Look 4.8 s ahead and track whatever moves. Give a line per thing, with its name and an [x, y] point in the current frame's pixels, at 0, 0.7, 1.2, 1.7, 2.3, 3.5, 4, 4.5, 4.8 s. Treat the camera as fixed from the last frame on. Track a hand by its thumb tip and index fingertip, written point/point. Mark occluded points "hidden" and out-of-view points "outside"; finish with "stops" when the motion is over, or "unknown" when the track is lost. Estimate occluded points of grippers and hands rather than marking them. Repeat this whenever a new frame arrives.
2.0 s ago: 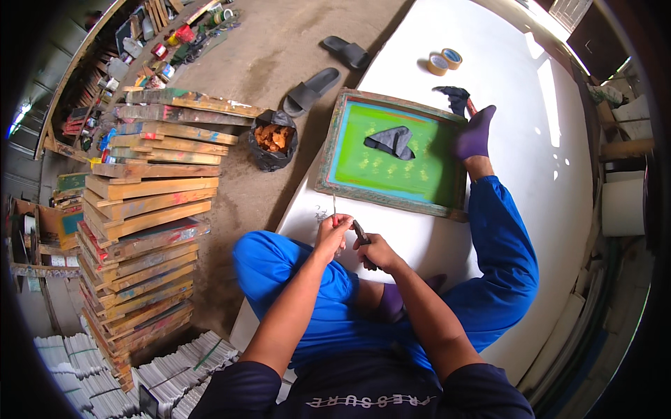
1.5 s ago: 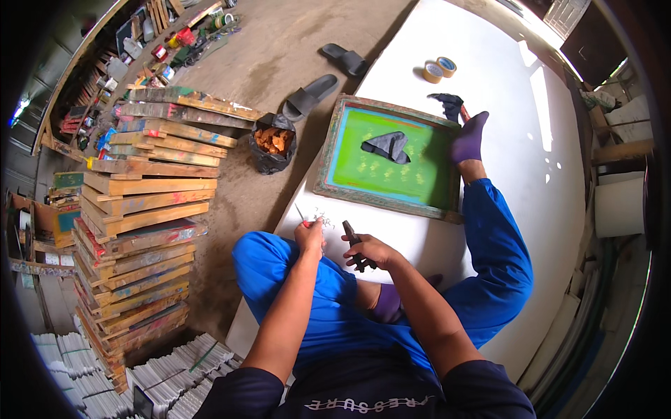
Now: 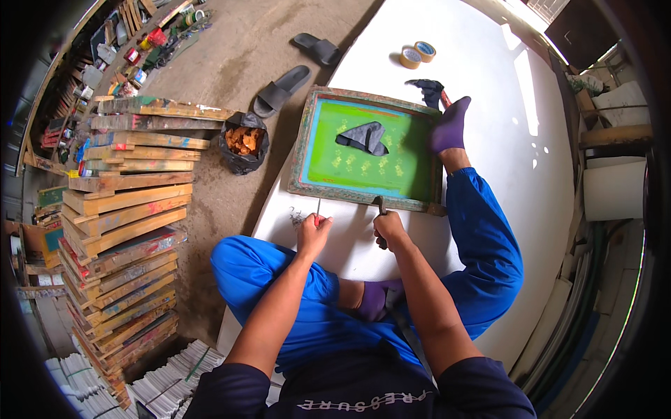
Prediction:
black pliers: [382, 221] [350, 242] [333, 242] [374, 222] [375, 219] [328, 239] [363, 227] [368, 221] [369, 220]
red-handled screwdriver: [317, 219] [316, 219] [294, 220] [306, 218] [311, 217] [292, 218] [303, 218] [310, 216] [313, 216]
left hand: [330, 219]/[323, 224] [329, 218]/[330, 219] [305, 215]/[306, 221] [319, 215]/[316, 226] [323, 215]/[320, 226] [297, 213]/[296, 221] [317, 214]/[312, 220] [323, 215]/[319, 223] [326, 215]/[320, 224]
right hand: [380, 222]/[375, 225] [346, 251]/[342, 244] [329, 247]/[324, 238] [365, 219]/[364, 224] [368, 221]/[366, 220] [315, 241]/[315, 243] [356, 222]/[356, 228] [358, 219]/[359, 224] [361, 222]/[361, 223]

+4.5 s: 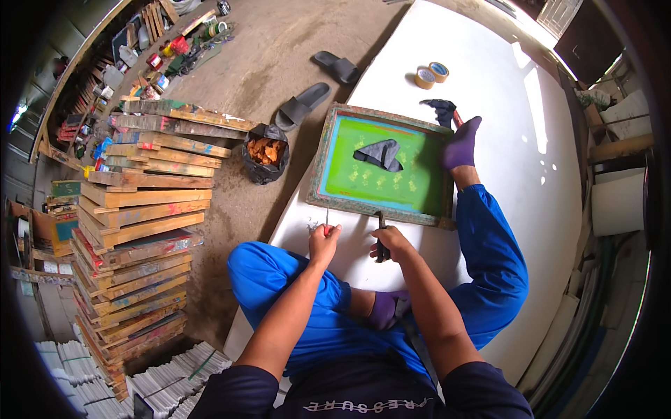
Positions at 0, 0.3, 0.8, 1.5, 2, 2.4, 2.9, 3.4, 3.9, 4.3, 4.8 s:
black pliers: [382, 235] [382, 233] [384, 238] [341, 253] [380, 239] [383, 236] [382, 235] [383, 234] [386, 230] [355, 250] [350, 250]
red-handled screwdriver: [326, 227] [329, 228] [329, 229] [308, 229] [318, 230] [323, 229] [324, 228] [326, 229] [327, 228] [326, 229] [307, 229]
left hand: [338, 227]/[334, 235] [341, 228]/[336, 236] [340, 229]/[336, 236] [319, 227]/[317, 235] [333, 227]/[327, 236] [337, 227]/[332, 237] [338, 227]/[332, 237] [339, 227]/[333, 236] [339, 227]/[334, 237] [337, 229]/[340, 235] [324, 229]/[321, 233]
right hand: [372, 233]/[372, 237] [374, 236]/[374, 236] [376, 242]/[375, 237] [335, 257]/[328, 255] [372, 237]/[370, 238] [375, 232]/[373, 236] [374, 233]/[373, 236] [375, 235]/[376, 239] [383, 234]/[385, 235] [354, 252]/[354, 247] [347, 259]/[344, 251]

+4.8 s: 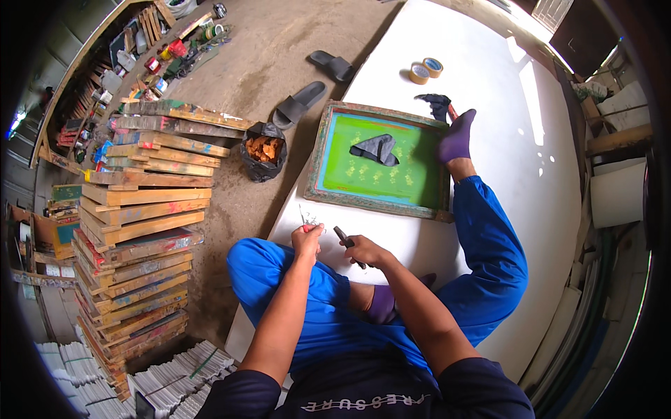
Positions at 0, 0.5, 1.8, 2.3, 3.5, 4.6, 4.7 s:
black pliers: [348, 245] [384, 231] [376, 238] [346, 248] [376, 230] stops
red-handled screwdriver: [305, 225] [327, 228] [330, 225] [305, 227] [324, 224] stops
left hand: [322, 224]/[319, 229] [341, 230]/[335, 233] [343, 227]/[341, 232] [319, 224]/[318, 229] [335, 222]/[329, 234] stops
right hand: [345, 254]/[342, 246] [376, 227]/[374, 231] [371, 241]/[372, 241] [345, 254]/[344, 247] [367, 226]/[368, 232] [374, 239]/[373, 235] [375, 238]/[374, 234]

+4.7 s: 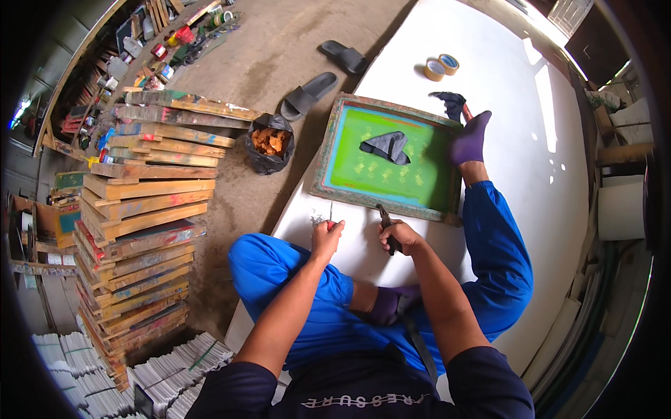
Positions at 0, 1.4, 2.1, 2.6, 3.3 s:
black pliers: [388, 228] [362, 242] [340, 245] [368, 239] [398, 227]
red-handled screwdriver: [329, 222] [321, 215] [310, 212] [309, 211] [338, 218]
left hand: [343, 222]/[338, 232] [338, 218]/[338, 208] [323, 212]/[320, 222] [324, 211]/[312, 222] [350, 220]/[336, 229]
right hand: [382, 237]/[381, 233] [358, 254]/[357, 249] [336, 249]/[328, 247] [359, 240]/[355, 238] [390, 224]/[391, 230]

